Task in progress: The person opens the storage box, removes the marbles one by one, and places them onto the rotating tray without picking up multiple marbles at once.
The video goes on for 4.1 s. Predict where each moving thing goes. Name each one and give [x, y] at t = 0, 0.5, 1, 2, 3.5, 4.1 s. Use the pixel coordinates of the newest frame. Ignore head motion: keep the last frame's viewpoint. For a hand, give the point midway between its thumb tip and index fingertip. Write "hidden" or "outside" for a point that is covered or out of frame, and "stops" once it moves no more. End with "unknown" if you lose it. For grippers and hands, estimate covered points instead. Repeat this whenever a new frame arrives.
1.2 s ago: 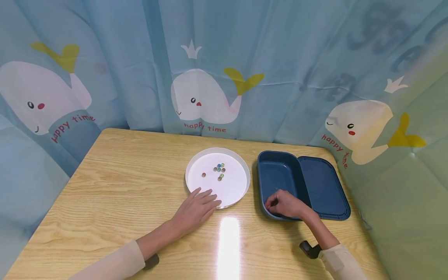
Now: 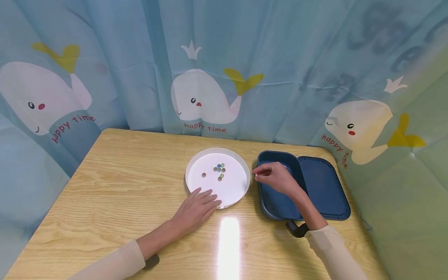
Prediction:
small glass marble: [256, 176] [239, 168] [232, 166] [222, 161] stops
right hand: [254, 176] [238, 169] [231, 167] [223, 160] stops

